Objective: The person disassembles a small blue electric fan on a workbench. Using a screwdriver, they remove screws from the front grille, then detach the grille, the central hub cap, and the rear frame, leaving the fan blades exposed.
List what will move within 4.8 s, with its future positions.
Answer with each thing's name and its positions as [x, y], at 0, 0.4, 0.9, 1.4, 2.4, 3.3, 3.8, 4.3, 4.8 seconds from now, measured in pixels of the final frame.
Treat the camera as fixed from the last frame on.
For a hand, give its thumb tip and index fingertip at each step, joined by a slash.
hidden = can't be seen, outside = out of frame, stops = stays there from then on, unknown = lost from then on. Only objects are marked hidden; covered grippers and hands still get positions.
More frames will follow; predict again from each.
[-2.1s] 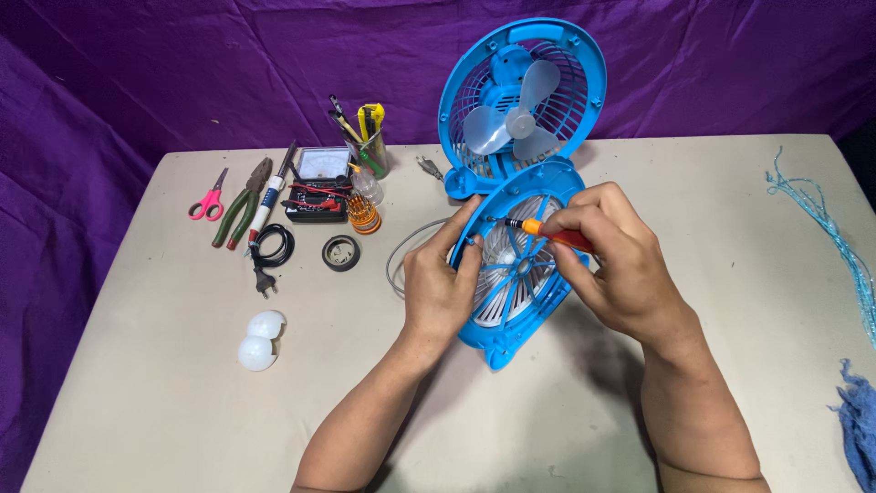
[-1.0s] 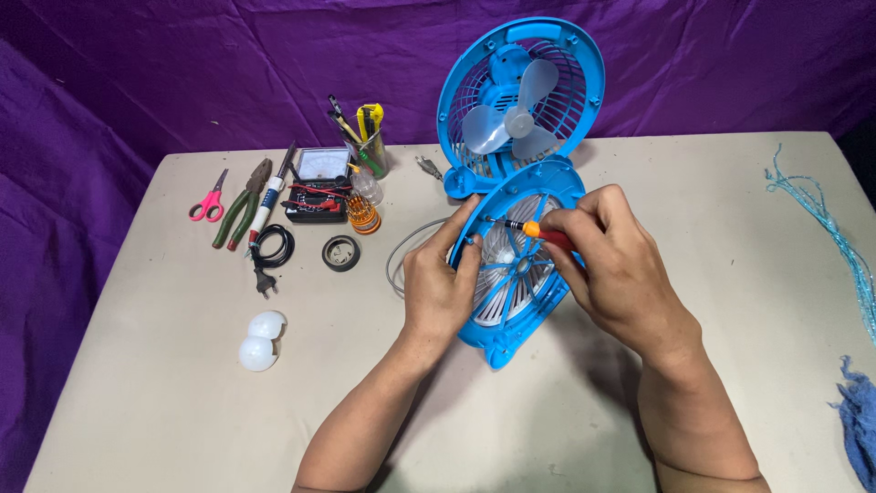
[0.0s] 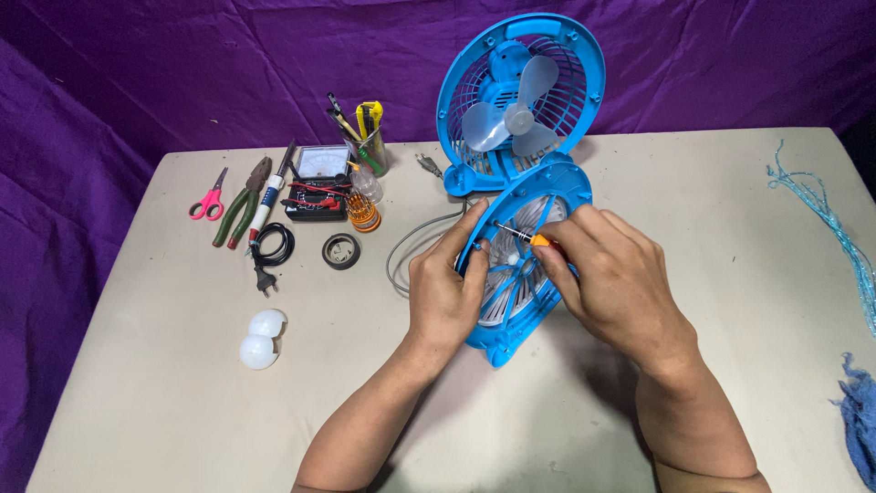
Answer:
blue fan front grille: [523, 262] [525, 261] [522, 260] [511, 253] [522, 267] [514, 269] [512, 269] [503, 270] [502, 271]
small orange and red screwdriver: [541, 241] [547, 236] [545, 228] [646, 187] [707, 296] [644, 303] [407, 240] [326, 244] [477, 171]
left hand: [484, 245]/[483, 201] [484, 245]/[481, 201] [476, 234]/[473, 197] [457, 214]/[455, 184] [468, 225]/[475, 208] [455, 237]/[465, 213] [433, 229]/[445, 222] [440, 242]/[448, 217] [442, 241]/[450, 216]
right hand: [536, 252]/[542, 237] [556, 238]/[561, 219] [550, 233]/[558, 223] [666, 191]/[658, 190] [699, 303]/[704, 302] [640, 314]/[646, 305] [411, 252]/[408, 241] [332, 250]/[332, 245] [469, 179]/[472, 171]

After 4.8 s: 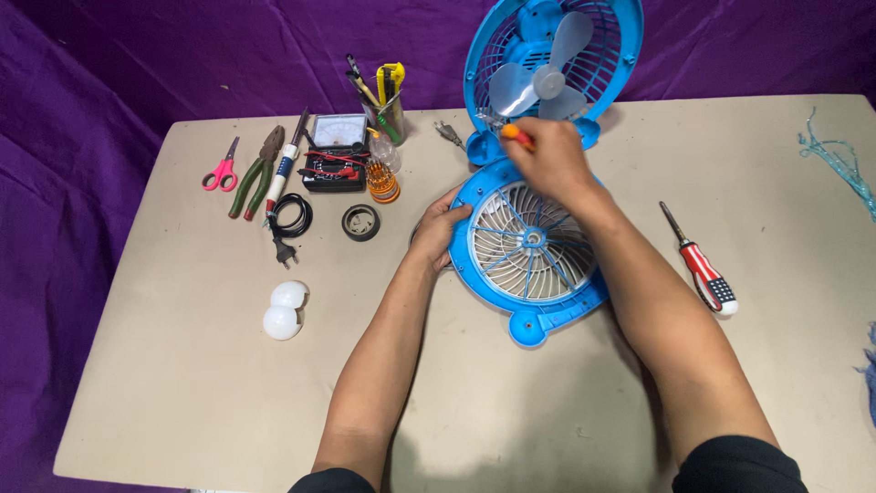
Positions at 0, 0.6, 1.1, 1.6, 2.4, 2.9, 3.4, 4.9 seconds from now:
blue fan front grille: [532, 240] [538, 240] [548, 252] [552, 255] [571, 267] [568, 273] [595, 273] [613, 231]
small orange and red screwdriver: [513, 133] [545, 145] [550, 139] [559, 143] [593, 148] [615, 162] [653, 157] [654, 230]
left hand: [471, 209]/[478, 183] [472, 208]/[482, 178] [487, 205]/[499, 173] [492, 207]/[507, 169] [511, 211]/[529, 176] [519, 207]/[547, 171] [551, 198]/[581, 138] [526, 164]/[540, 148]
right hand: [505, 142]/[508, 133] [536, 160]/[535, 155] [552, 161]/[522, 157] [546, 167]/[529, 159] [577, 171]/[563, 161] [599, 177]/[593, 166] [633, 174]/[623, 154] [622, 217]/[631, 189]

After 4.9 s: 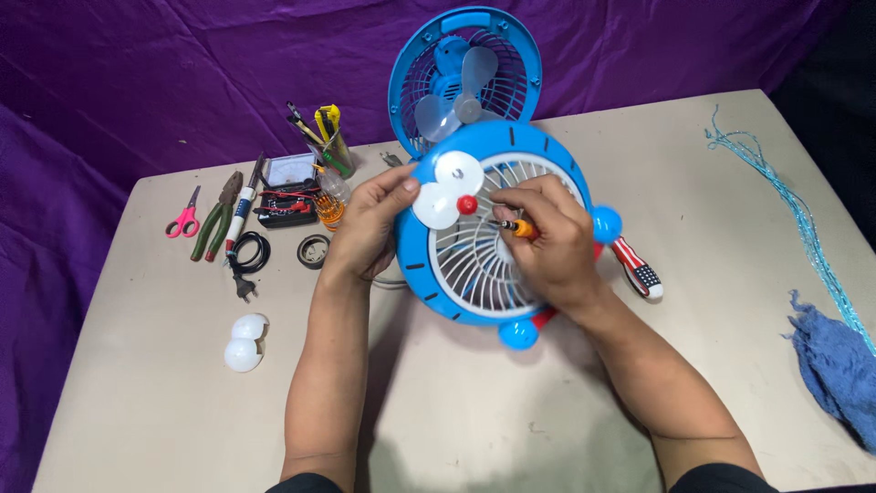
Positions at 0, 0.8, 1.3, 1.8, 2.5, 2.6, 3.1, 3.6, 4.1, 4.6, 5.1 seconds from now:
blue fan front grille: [497, 233] [474, 234] [475, 233] [479, 245] [468, 240] stops
small orange and red screwdriver: [521, 227] [484, 213] [495, 198] [520, 179] [513, 182] [510, 181] [509, 178] [478, 200] stops
white cartoon eye piece with red nose: [449, 189] [446, 190] [450, 178] [470, 173] [464, 186] [465, 205] [458, 212] [435, 177] [443, 181] stops
left hand: [415, 183]/[432, 168] [416, 183]/[434, 171] [414, 183]/[430, 172] [412, 205]/[426, 200] [420, 174]/[439, 182] [412, 176]/[439, 169] [458, 203]/[461, 186] [428, 180]/[421, 149] [437, 184]/[431, 156] stops
right hand: [497, 220]/[493, 195] [466, 222]/[459, 192] [468, 202]/[469, 183] [500, 167]/[494, 183] [497, 174]/[487, 195] [492, 177]/[484, 200] [494, 183]/[487, 179] [475, 209]/[475, 188] [478, 206]/[476, 193] stops

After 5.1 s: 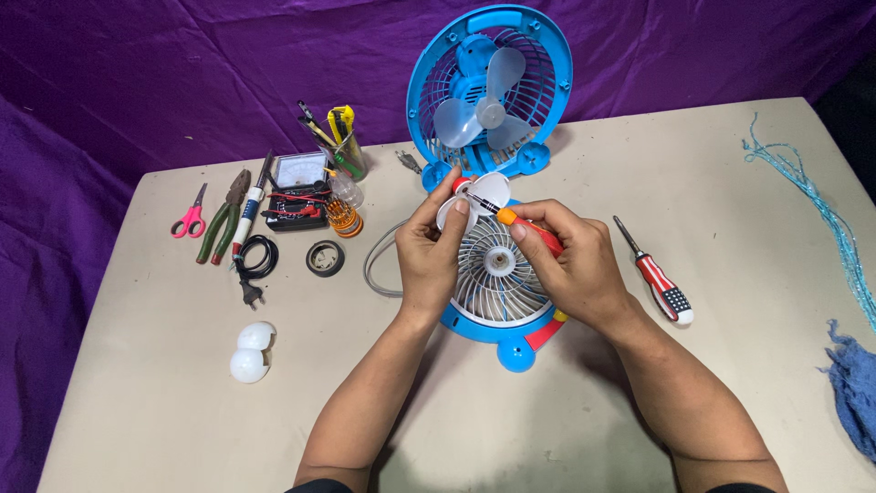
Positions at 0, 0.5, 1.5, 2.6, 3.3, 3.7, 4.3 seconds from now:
small orange and red screwdriver: [516, 222] [517, 220] [520, 234] [526, 245] [522, 243] [557, 226] [603, 242]
white cartoon eye piece with red nose: [474, 199] [475, 197] [483, 206] [488, 216] [488, 211] [487, 195] [471, 198]
left hand: [465, 203]/[459, 169] [446, 196]/[459, 174] [464, 225]/[470, 202] [471, 240]/[480, 210] [473, 235]/[480, 205] [474, 207]/[480, 188] [453, 193]/[460, 177]
right hand: [515, 230]/[510, 218] [514, 232]/[512, 209] [517, 247]/[520, 230] [524, 252]/[517, 241] [506, 251]/[509, 226] [536, 228]/[533, 215] [600, 222]/[611, 220]

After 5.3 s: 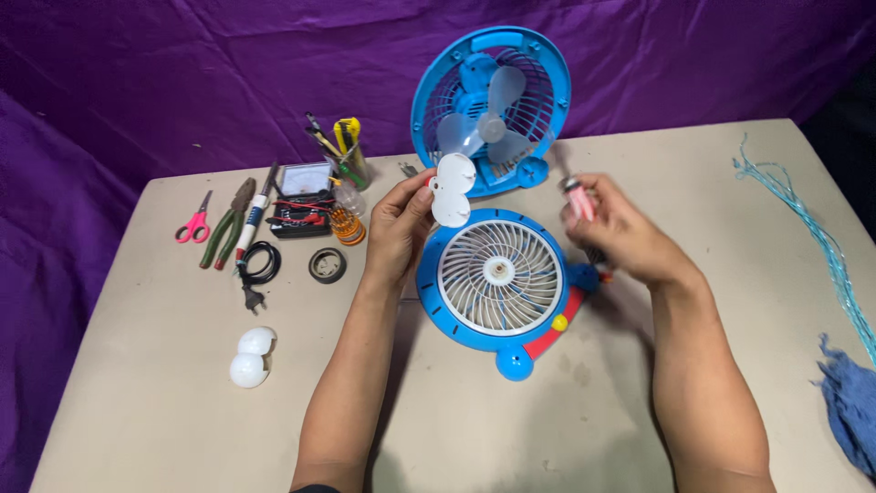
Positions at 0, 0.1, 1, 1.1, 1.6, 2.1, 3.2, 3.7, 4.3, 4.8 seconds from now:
flag-patterned screwdriver: [580, 203] [551, 222] [530, 224] [528, 235] [527, 228] [537, 223] [561, 236] [576, 241] [583, 250] [588, 250]
white cartoon eye piece with red nose: [452, 189] [447, 187] [452, 193] [451, 200] [451, 217] [459, 201] [484, 215] [493, 221] [500, 223] [503, 223]
left hand: [426, 192]/[436, 172] [421, 191]/[428, 168] [435, 209]/[441, 185] [437, 213]/[444, 191] [440, 218]/[445, 201] [445, 211]/[451, 191] [472, 223]/[480, 206] [481, 229]/[489, 211] [488, 232]/[496, 213] [489, 235]/[497, 213]
right hand: [573, 212]/[565, 188] [544, 237]/[538, 199] [539, 250]/[526, 214] [545, 256]/[525, 230] [535, 249]/[528, 225] [529, 244]/[539, 224] [521, 239]/[526, 236] [518, 236]/[521, 234] stops

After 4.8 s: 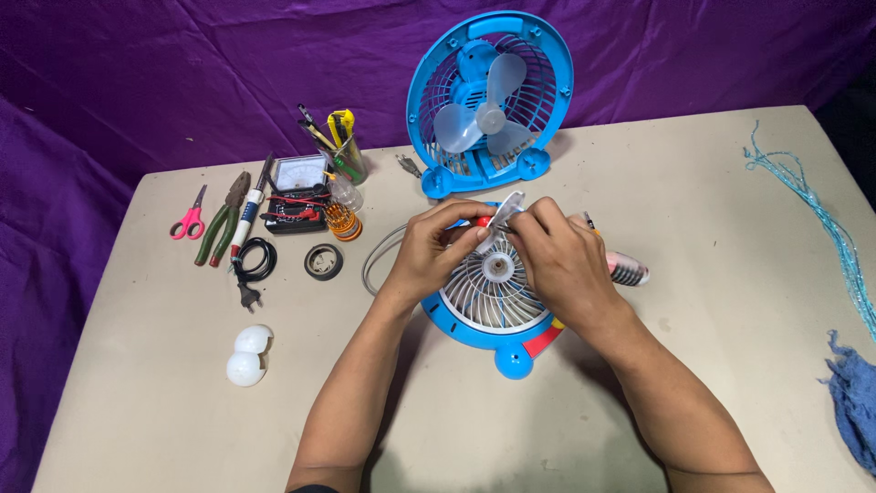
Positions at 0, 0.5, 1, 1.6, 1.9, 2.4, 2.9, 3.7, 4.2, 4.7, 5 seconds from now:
left hand: [486, 232]/[494, 210] [487, 235]/[496, 212] [492, 237]/[499, 216] [493, 244]/[499, 215] [491, 237]/[498, 210] [494, 230]/[496, 197] [504, 235]/[506, 202] [495, 228]/[506, 218] [497, 228]/[499, 216] [499, 230]/[503, 216] [493, 227]/[497, 218]

